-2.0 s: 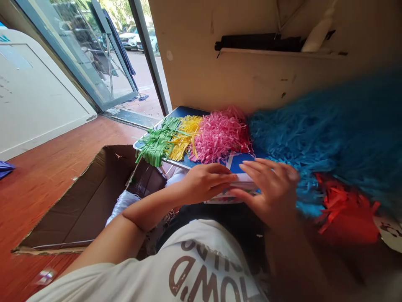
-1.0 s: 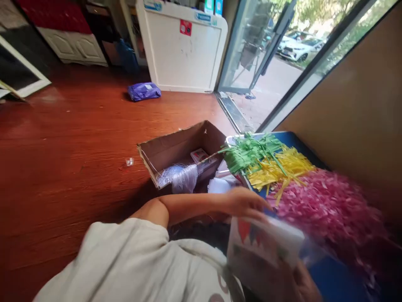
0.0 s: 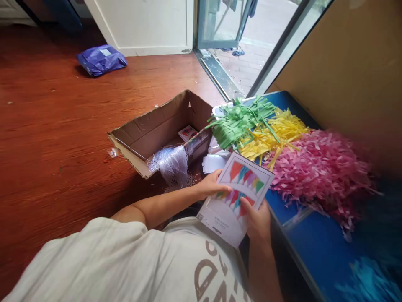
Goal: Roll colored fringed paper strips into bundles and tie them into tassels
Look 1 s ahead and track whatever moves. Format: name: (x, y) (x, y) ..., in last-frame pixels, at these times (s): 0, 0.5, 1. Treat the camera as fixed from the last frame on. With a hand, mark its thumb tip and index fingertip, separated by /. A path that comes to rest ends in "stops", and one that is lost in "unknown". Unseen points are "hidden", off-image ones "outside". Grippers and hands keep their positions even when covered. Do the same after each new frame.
plastic packet with colorful tassel picture card: (235, 198) (214, 167) (199, 144)
right hand: (243, 198)/(253, 189) (247, 219)/(244, 217) (253, 235)/(249, 233)

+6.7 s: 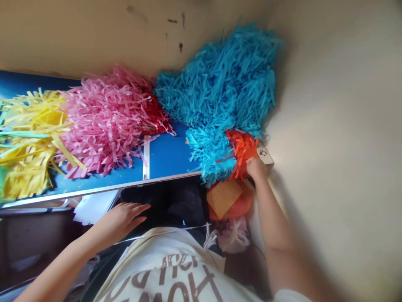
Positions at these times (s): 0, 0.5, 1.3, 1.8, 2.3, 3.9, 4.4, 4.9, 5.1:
orange fringed paper sheet: (242, 152) (250, 158) (245, 154) (249, 154) (279, 130) (154, 155) (132, 141) (173, 164) (169, 162)
left hand: (146, 216)/(152, 207) (144, 216)/(152, 209) (226, 195)/(228, 195) (223, 205)/(225, 205) (217, 201)/(219, 201) (151, 152)/(156, 152) (117, 149)/(129, 141) (166, 175)/(168, 167) (163, 174)/(165, 170)
right hand: (247, 161)/(247, 162) (266, 152)/(263, 155) (267, 163)/(267, 161) (266, 156)/(264, 159) (334, 80)/(332, 76) (170, 168)/(162, 155) unknown

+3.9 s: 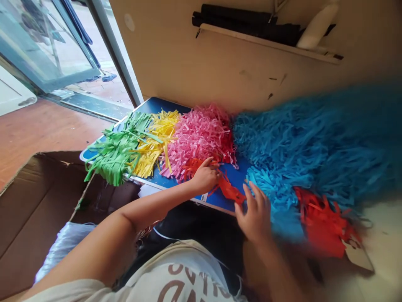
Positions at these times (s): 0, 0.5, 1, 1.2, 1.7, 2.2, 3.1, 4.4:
orange fringed paper sheet: (225, 185) (215, 169) (231, 196) (230, 195) (228, 189) (226, 191) stops
left hand: (220, 178)/(222, 179) (205, 171)/(213, 166) (222, 202)/(225, 194) (220, 200)/(222, 196) (214, 197)/(223, 190) (217, 185)/(213, 187) (218, 182)/(217, 181) (212, 186)/(213, 187)

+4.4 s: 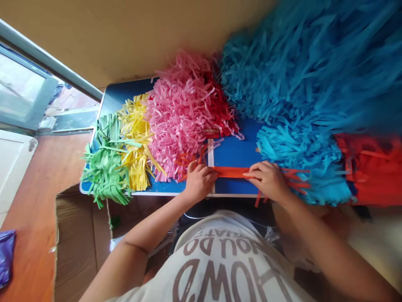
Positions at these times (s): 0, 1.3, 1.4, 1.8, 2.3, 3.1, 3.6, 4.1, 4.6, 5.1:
left hand: (216, 175)/(218, 174) (225, 172)/(222, 171) (224, 170)/(222, 171) (209, 172)/(214, 171) (221, 177)/(223, 176) (216, 172)/(213, 174) (222, 178)/(220, 178) (221, 173)/(218, 176) (219, 175)/(221, 174) (217, 177)/(217, 178)
right hand: (247, 174)/(245, 176) (238, 170)/(239, 174) (237, 170)/(237, 171) (242, 173)/(240, 173) (243, 175)/(238, 175) (245, 171)/(250, 177) (236, 176)/(233, 178) (234, 171)/(235, 175) (236, 173)/(230, 174) (244, 173)/(244, 176)

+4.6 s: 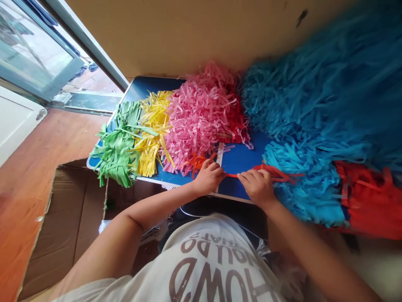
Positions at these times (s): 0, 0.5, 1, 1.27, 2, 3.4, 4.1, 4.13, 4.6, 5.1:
orange fringed paper sheet: (232, 175) (234, 178) (235, 177) (234, 176) (235, 176) (233, 184) (209, 206) (210, 206) (227, 178) (214, 197)
left hand: (225, 176)/(226, 176) (223, 177)/(222, 178) (223, 174)/(221, 176) (222, 172)/(220, 175) (223, 176)/(223, 176) (225, 181)/(227, 181) (226, 187)/(226, 189) (226, 188)/(228, 188) (227, 180)/(230, 182) (228, 170)/(226, 175)
right hand: (242, 177)/(236, 176) (249, 178)/(248, 181) (248, 175)/(247, 178) (249, 174)/(247, 179) (249, 176)/(246, 177) (228, 182)/(227, 184) (226, 190)/(230, 187) (227, 189)/(232, 187) (246, 162)/(244, 162) (273, 135)/(274, 137)

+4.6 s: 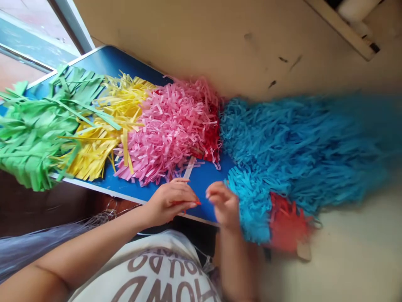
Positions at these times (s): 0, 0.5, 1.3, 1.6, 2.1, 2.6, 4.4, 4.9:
orange fringed paper sheet: (195, 203) (176, 222) (178, 215) (181, 220) (186, 218) (185, 216) (169, 225) (178, 216)
left hand: (196, 205)/(198, 207) (199, 195)/(194, 197) (196, 196)/(190, 196) (198, 200)/(194, 200) (197, 201)/(199, 196) (200, 205)/(198, 201) (194, 197)/(194, 196) (198, 203)/(196, 204)
right hand: (214, 187)/(212, 185) (237, 163)/(237, 164) (201, 202)/(200, 195) (198, 200)/(197, 198) (196, 201)/(196, 199) (200, 204)/(198, 201) (202, 198)/(204, 193) (204, 204)/(208, 203)

